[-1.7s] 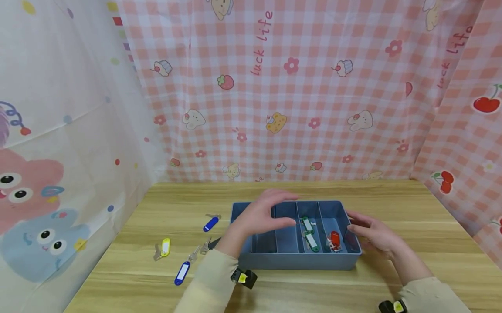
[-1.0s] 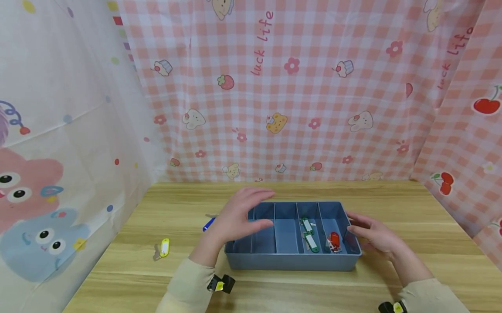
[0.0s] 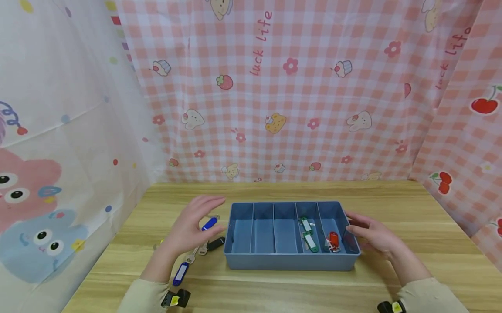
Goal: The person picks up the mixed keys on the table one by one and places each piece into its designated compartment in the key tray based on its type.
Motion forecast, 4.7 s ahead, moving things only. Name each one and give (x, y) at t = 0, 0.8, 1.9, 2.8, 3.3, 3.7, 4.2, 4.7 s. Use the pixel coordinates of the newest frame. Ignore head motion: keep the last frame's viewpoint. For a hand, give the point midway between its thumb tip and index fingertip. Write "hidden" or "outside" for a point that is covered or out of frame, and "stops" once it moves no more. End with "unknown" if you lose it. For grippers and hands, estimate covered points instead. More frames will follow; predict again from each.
key with blue tag: (183, 270) (183, 270) (183, 270) (183, 270) (183, 270) (182, 272) (185, 269) (189, 259)
left hand: (225, 212) (205, 227) (194, 248) (192, 256) (192, 256) (191, 257) (191, 255) (190, 245)

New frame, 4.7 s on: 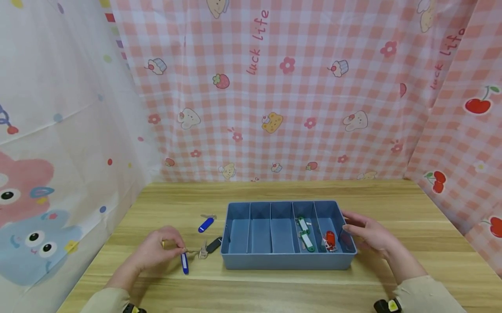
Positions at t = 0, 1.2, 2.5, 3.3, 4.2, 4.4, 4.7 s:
key with blue tag: (185, 260) (188, 242) (224, 233) (253, 225) (277, 217) (279, 215) (282, 213)
left hand: (187, 246) (188, 232) (223, 222) (252, 214) (277, 205) (278, 203) (283, 200)

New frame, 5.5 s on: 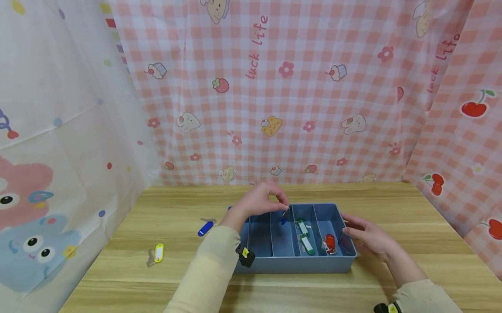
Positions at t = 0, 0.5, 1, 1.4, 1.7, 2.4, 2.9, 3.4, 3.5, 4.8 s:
key with blue tag: (284, 218) (281, 219) (285, 235) stops
left hand: (285, 205) (281, 206) (285, 201) (284, 201) (280, 202) (259, 198) (239, 194) (224, 196) (222, 197) (217, 213)

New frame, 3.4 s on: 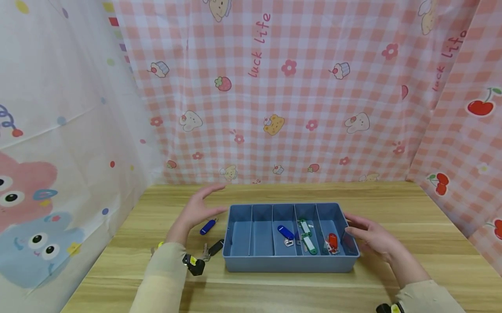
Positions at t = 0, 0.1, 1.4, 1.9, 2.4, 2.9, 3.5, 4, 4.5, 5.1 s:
key with blue tag: (208, 226) (208, 226) (208, 226) (208, 226) (208, 226) (208, 226) (209, 226) (213, 222) (219, 217) (226, 206)
left hand: (226, 195) (224, 196) (219, 212) (219, 216) (218, 218) (217, 220) (218, 216) (216, 209) (219, 203) (225, 195)

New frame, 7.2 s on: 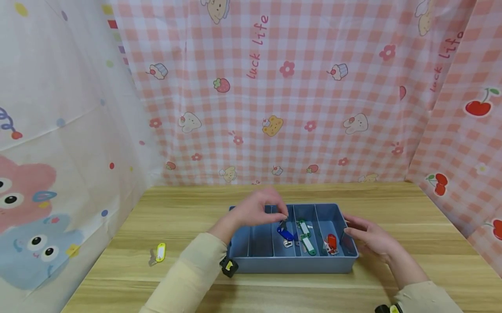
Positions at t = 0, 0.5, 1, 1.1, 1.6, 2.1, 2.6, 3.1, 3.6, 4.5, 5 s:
key with blue tag: (282, 225) (284, 234) (285, 244) (280, 253) stops
left hand: (284, 215) (285, 222) (289, 223) (289, 221) (286, 222) (274, 224) (258, 221) (241, 221) (228, 227) (213, 245) (212, 250)

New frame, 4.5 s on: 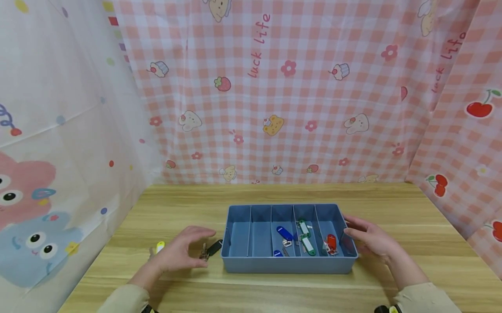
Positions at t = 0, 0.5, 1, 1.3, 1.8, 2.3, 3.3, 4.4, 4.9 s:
key with black tag: (212, 250) (212, 250) (212, 250) (212, 249) (213, 250) (211, 252) (204, 243) (207, 218) (215, 209)
left hand: (212, 244) (211, 249) (211, 250) (211, 250) (211, 251) (209, 251) (204, 234) (207, 211) (213, 202)

